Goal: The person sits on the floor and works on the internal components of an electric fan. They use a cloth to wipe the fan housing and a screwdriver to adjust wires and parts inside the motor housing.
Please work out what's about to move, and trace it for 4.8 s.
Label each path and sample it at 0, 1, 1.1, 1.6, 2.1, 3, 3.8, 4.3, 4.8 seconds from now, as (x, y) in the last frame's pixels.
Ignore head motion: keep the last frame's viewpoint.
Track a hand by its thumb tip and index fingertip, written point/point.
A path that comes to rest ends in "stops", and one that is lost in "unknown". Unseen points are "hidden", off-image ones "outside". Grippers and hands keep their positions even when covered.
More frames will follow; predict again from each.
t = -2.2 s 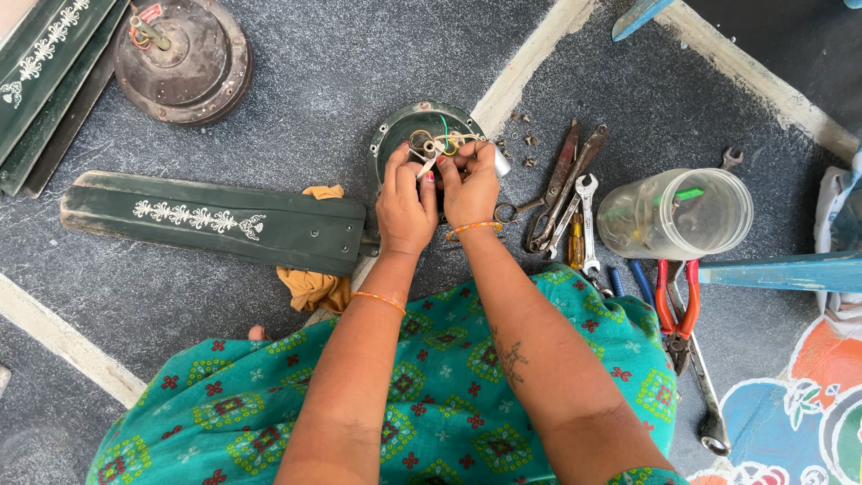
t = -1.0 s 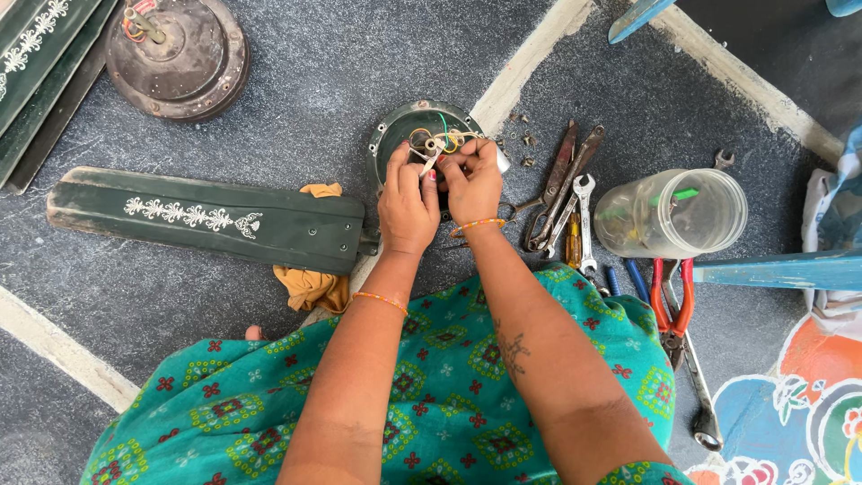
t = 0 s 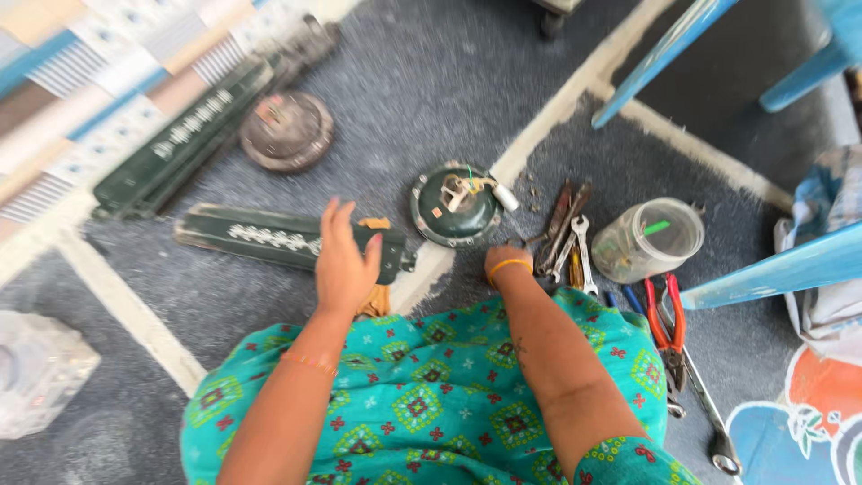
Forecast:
small orange-handled screwdriver: hidden (509, 226) (506, 218) (474, 231) (466, 227) stops
left hand: (376, 239)/(349, 205) (361, 268)/(317, 238) (360, 241)/(320, 218) (442, 223)/(434, 183) (435, 225)/(438, 185) stops
right hand: (492, 259)/(494, 259) (508, 243)/(510, 240) (504, 239)/(505, 238) (481, 237)/(481, 237) (481, 230)/(479, 233) (482, 231)/(478, 234) (482, 229)/(477, 240) stops

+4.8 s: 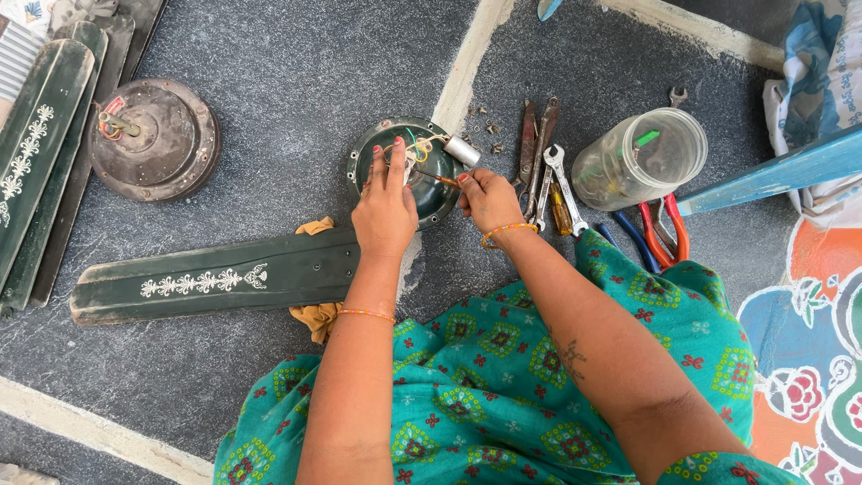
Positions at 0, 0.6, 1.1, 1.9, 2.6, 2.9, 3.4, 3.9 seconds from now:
right hand: (462, 176)/(460, 192) (452, 184)/(447, 180) (450, 197)/(448, 182) (448, 196)/(447, 179) (446, 195)/(445, 181) (450, 181)/(443, 177) (441, 190)/(440, 176) (449, 185)/(447, 175)

